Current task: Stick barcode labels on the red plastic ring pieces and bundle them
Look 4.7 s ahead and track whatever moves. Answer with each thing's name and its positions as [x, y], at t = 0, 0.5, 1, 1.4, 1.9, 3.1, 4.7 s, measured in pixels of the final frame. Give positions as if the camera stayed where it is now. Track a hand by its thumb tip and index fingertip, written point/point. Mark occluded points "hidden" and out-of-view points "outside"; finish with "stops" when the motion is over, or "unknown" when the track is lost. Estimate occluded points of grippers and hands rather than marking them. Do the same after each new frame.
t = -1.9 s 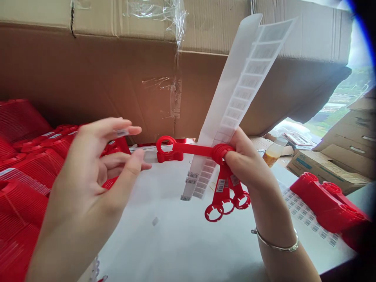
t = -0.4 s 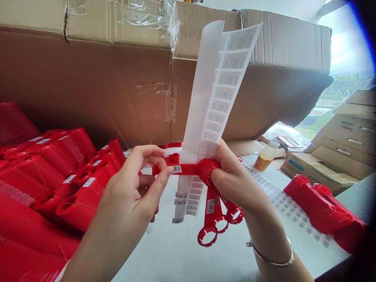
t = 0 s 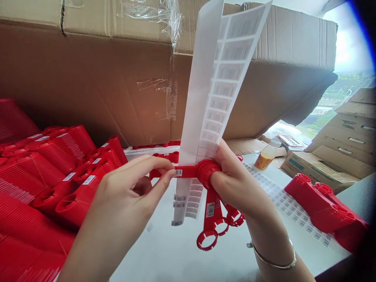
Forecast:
bunch of red plastic ring pieces: [207, 188] [205, 189] [205, 189] [204, 186] [196, 183] [217, 166] [210, 173]
white barcode label backing sheet: [210, 110] [208, 107] [208, 107] [213, 113] [214, 125] [226, 128] [224, 120]
barcode label: [178, 172] [177, 173] [176, 174] [178, 166] [169, 158] hidden hidden
left hand: [173, 171]/[174, 174] [175, 170]/[168, 170] [174, 169]/[167, 169] [173, 158]/[142, 155] [180, 152]/[146, 143] [161, 174]/[162, 156] [180, 157]/[175, 169]
right hand: [204, 168]/[191, 151] [204, 169]/[190, 152] [202, 170]/[186, 148] [205, 168]/[190, 139] [195, 165]/[188, 141] [210, 148]/[209, 137] [209, 160]/[198, 132]

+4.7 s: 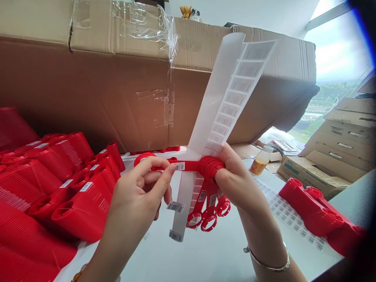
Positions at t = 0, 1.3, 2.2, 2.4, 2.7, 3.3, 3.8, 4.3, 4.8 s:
bunch of red plastic ring pieces: [204, 179] [196, 184] [200, 178] [204, 177] [205, 179] [205, 193] [204, 195] [204, 195] [200, 195]
white barcode label backing sheet: [216, 129] [197, 145] [210, 137] [213, 137] [216, 134] [204, 139] [203, 135] [202, 141] [203, 145]
barcode label: [179, 166] [168, 169] [175, 165] [182, 171] hidden hidden hidden hidden hidden
barcode label: [175, 207] [124, 128] [151, 152] [152, 153] [153, 154] [172, 181] [173, 175] [174, 174] [169, 168]
left hand: [177, 164]/[172, 175] [178, 165]/[153, 155] [132, 146]/[139, 171] unknown
right hand: [204, 166]/[193, 140] [191, 166]/[182, 144] [195, 162]/[191, 144] [198, 161]/[196, 144] [200, 163]/[194, 143] [199, 170]/[188, 151] [199, 173]/[187, 156] [197, 173]/[185, 152] [193, 174]/[186, 143]

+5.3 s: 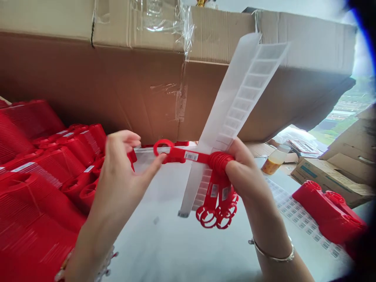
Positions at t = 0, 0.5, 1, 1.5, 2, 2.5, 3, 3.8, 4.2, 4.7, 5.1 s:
bunch of red plastic ring pieces: [216, 176] [220, 168] [216, 170] [225, 177] [221, 173] [215, 186] [215, 191] [213, 193] [215, 191] [216, 184] [214, 186]
white barcode label backing sheet: [228, 121] [231, 112] [225, 120] [224, 135] [225, 134] [213, 136] [209, 142] [212, 137] [226, 122] [231, 126] [228, 129]
barcode label: [156, 221] [155, 222] [149, 195] [157, 124] [151, 128] [184, 171] [187, 175] [186, 174] [186, 171] [189, 161] [188, 161]
barcode label: [192, 156] [201, 147] [196, 150] [199, 156] [200, 168] [189, 181] [189, 187] [188, 187] [188, 183] [194, 173] [191, 174]
left hand: [162, 157]/[145, 146] [152, 226]/[154, 227] [153, 199]/[150, 199] [164, 141]/[159, 136] [163, 146]/[157, 136] [177, 168]/[177, 178] [182, 169]/[179, 179] [186, 169]/[180, 181] [188, 165]/[179, 180] [179, 148]/[166, 163] [182, 152]/[161, 160]
right hand: [212, 160]/[206, 134] [219, 155]/[214, 132] [216, 156]/[208, 134] [218, 159]/[208, 132] [217, 157]/[211, 131] [211, 166]/[197, 137] [212, 169]/[196, 148] [209, 169]/[198, 144] [209, 168]/[202, 144] [214, 163]/[207, 133] [211, 165]/[207, 141]

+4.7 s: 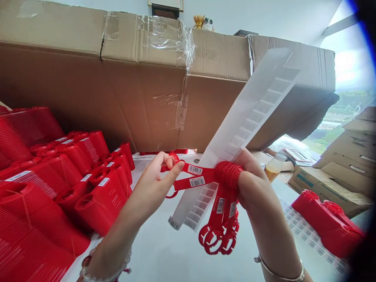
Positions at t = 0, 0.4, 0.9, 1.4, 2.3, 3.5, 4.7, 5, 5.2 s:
bunch of red plastic ring pieces: [221, 194] [219, 196] [211, 199] [219, 186] [218, 189] [207, 198] [211, 187] [213, 177] [215, 178]
white barcode label backing sheet: [234, 137] [231, 140] [225, 139] [233, 124] [151, 216] [152, 213] stops
barcode label: [195, 170] [193, 170] [184, 170] hidden hidden hidden hidden hidden hidden
barcode label: [197, 182] [194, 183] [187, 192] hidden hidden hidden hidden hidden hidden
left hand: [184, 157]/[169, 172] [186, 161]/[165, 169] [191, 171]/[157, 167] [184, 166]/[175, 166] [184, 194]/[181, 184] [221, 215]/[217, 209] [216, 202]/[204, 210] [209, 184]/[204, 202] [215, 189]/[204, 202]
right hand: [218, 172]/[210, 142] [215, 174]/[210, 150] [208, 178]/[200, 153] [219, 168]/[210, 155] [216, 173]/[206, 171] [204, 180]/[200, 183] [208, 161]/[228, 173] [219, 169]/[225, 171] [220, 168]/[232, 171]

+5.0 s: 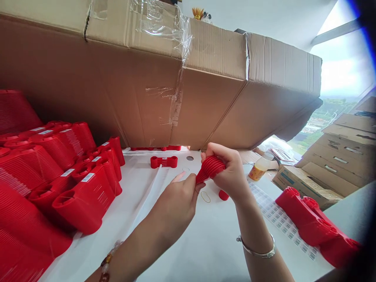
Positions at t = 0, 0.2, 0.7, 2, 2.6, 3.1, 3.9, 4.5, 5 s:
bunch of red plastic ring pieces: [204, 174] [206, 175] [197, 172] [159, 160] [164, 157] hidden hidden hidden hidden
rubber band: [206, 197] [206, 197] [206, 197] [206, 197] [206, 197] [200, 190] [200, 187] hidden hidden
left hand: [199, 181]/[194, 199] [205, 186]/[194, 198] [198, 184]/[189, 191] [139, 149]/[135, 155] [107, 140]/[110, 152] [106, 146]/[111, 152] [176, 176]/[173, 171] [171, 166]/[170, 156] [170, 169]/[169, 160]
right hand: [210, 166]/[216, 168] [211, 164]/[223, 168] [211, 164]/[206, 156] [164, 164]/[167, 165] [161, 160]/[164, 158] [194, 189]/[197, 188] [196, 178]/[196, 182] [175, 151]/[174, 148] [172, 159]/[172, 157]

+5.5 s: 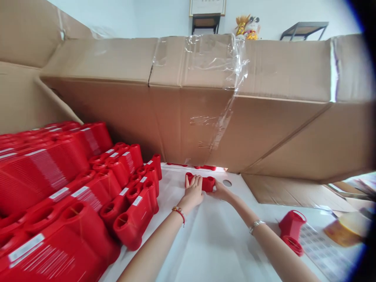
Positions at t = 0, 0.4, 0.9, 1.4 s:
small stack of labelled red ring pieces: [200, 183] [199, 184] [199, 181] [206, 172]
left hand: [205, 192]/[204, 181] [202, 192]/[201, 181] [201, 188]/[198, 178] [200, 174]/[191, 158]
right hand: [205, 187]/[205, 182] [204, 189]/[204, 184] [205, 189]/[206, 181] [212, 179]/[209, 171]

